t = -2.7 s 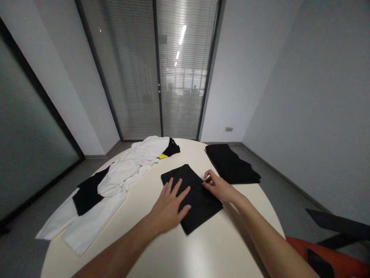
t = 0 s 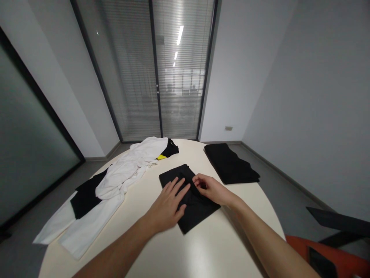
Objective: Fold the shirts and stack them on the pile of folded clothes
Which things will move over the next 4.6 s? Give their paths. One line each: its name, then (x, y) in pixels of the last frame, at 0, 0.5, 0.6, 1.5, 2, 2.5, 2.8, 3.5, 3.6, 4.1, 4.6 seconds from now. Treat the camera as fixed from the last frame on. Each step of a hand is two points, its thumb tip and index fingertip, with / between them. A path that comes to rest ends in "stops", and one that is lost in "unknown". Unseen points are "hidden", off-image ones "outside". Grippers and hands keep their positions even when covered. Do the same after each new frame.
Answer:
folded black shirt: (190, 197) (190, 197) (190, 197) (190, 197) (190, 197) (188, 196) (189, 193) (221, 155) (223, 155) (228, 160) (228, 160)
left hand: (182, 205)/(190, 185) (180, 205)/(192, 198) (182, 206)/(190, 203) (188, 207)/(190, 183) (188, 209)/(191, 188) (190, 208)/(189, 184) (185, 196)/(182, 177) (180, 194)/(177, 178) stops
right hand: (198, 190)/(192, 185) (193, 191)/(191, 191) (193, 189)/(191, 190) (198, 179)/(201, 186) (199, 190)/(204, 190) (192, 183)/(199, 181) (193, 183)/(198, 179) (221, 145)/(226, 144) (226, 146)/(231, 145) (234, 155)/(241, 154) unknown

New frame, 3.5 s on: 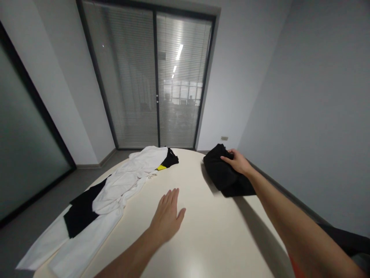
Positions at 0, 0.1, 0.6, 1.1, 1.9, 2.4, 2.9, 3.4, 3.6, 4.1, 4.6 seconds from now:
folded black shirt: (221, 168) (224, 167) (228, 172) stops
white T-shirt: (128, 177) (128, 177) (128, 177) (128, 177) (131, 174) (140, 177) (158, 201) (164, 211) (168, 226) (169, 234) (167, 239)
left hand: (182, 208)/(179, 190) (182, 209)/(179, 190) (182, 209)/(178, 191) (182, 209)/(178, 191) (140, 187)/(136, 179) (154, 189)/(161, 181) (191, 233)/(199, 229) (175, 203)/(173, 192) (175, 200)/(175, 196) (162, 198)/(164, 193) (163, 196)/(160, 188)
right hand: (222, 157)/(226, 156) (226, 159)/(231, 157) (233, 167)/(240, 166) unknown

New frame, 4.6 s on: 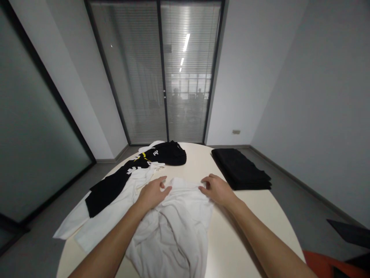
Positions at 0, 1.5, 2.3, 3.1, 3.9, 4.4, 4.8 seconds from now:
white T-shirt: (173, 225) (176, 228) (178, 223) (181, 226) (181, 227) (167, 206) (166, 195)
left hand: (169, 186)/(167, 180) (181, 192)/(181, 191) (177, 191)/(175, 178) (189, 218)/(196, 199) (183, 198)/(189, 190) (166, 180)/(163, 164) (150, 174)/(149, 160)
right hand: (201, 187)/(202, 183) (197, 191)/(195, 184) (213, 172)/(218, 173) (213, 173)/(213, 175) (199, 192)/(195, 181) (192, 210)/(186, 194) (211, 176)/(209, 177)

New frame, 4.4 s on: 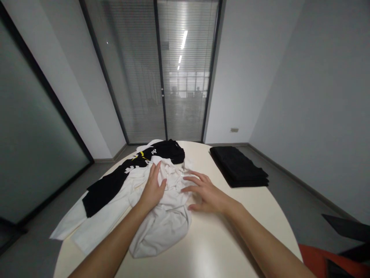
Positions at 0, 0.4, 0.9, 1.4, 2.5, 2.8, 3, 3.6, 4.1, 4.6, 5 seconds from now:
white T-shirt: (165, 205) (164, 193) (169, 189) (171, 189) (183, 188) (185, 189) (185, 191) (183, 187) (183, 185) (182, 178) (182, 178)
left hand: (164, 179)/(161, 163) (148, 173)/(147, 158) (164, 181)/(167, 173) (167, 179)/(171, 176) (181, 209)/(186, 199) (182, 198)/(186, 197) (181, 208)/(188, 195) (148, 171)/(150, 168) (164, 181)/(166, 178) (171, 198)/(173, 198) (165, 191)/(168, 193)
right hand: (190, 208)/(184, 193) (210, 174)/(207, 175) (202, 182)/(196, 175) (208, 170)/(206, 171) (217, 170)/(219, 172) (221, 171)/(217, 171) (223, 169)/(212, 175) (205, 200)/(201, 190) (205, 199)/(200, 192) (214, 167)/(214, 167) (220, 163)/(220, 163)

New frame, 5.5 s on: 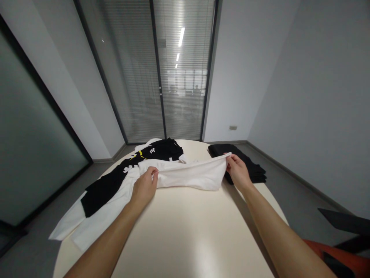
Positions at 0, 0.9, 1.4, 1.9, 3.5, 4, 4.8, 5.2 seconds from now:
white T-shirt: (183, 174) (189, 172) (186, 175) (182, 175) (187, 189) (187, 186) (190, 196) (189, 202)
left hand: (156, 173)/(157, 173) (161, 181)/(164, 178) unknown
right hand: (225, 155)/(224, 157) (248, 151)/(246, 152) (238, 152)/(238, 153) (207, 166)/(207, 167) (239, 169)/(242, 174) (234, 164)/(228, 167) (235, 171)/(226, 182) (218, 197)/(214, 199)

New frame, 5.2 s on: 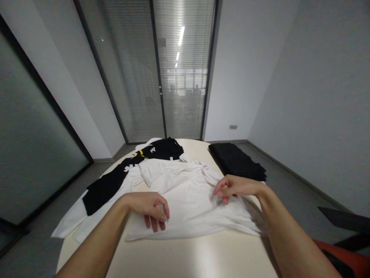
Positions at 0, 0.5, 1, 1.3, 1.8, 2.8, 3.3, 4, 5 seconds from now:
white T-shirt: (190, 200) (187, 199) (187, 200) (187, 202) (188, 203) (187, 217) (185, 215) (183, 203) (184, 206)
left hand: (168, 224)/(166, 221) (173, 235)/(174, 226) (172, 232)/(176, 223) (169, 254)/(176, 245) (190, 221)/(198, 203) outside/(199, 227) (169, 175)/(162, 165) (164, 172)/(163, 172) (162, 171)/(155, 159)
right hand: (219, 195)/(215, 197) (210, 237)/(202, 222) (208, 240)/(203, 223) (202, 235)/(207, 237) (197, 182)/(195, 180) (193, 209)/(191, 189) (200, 170)/(199, 166) (203, 152)/(202, 153) (204, 165)/(201, 162)

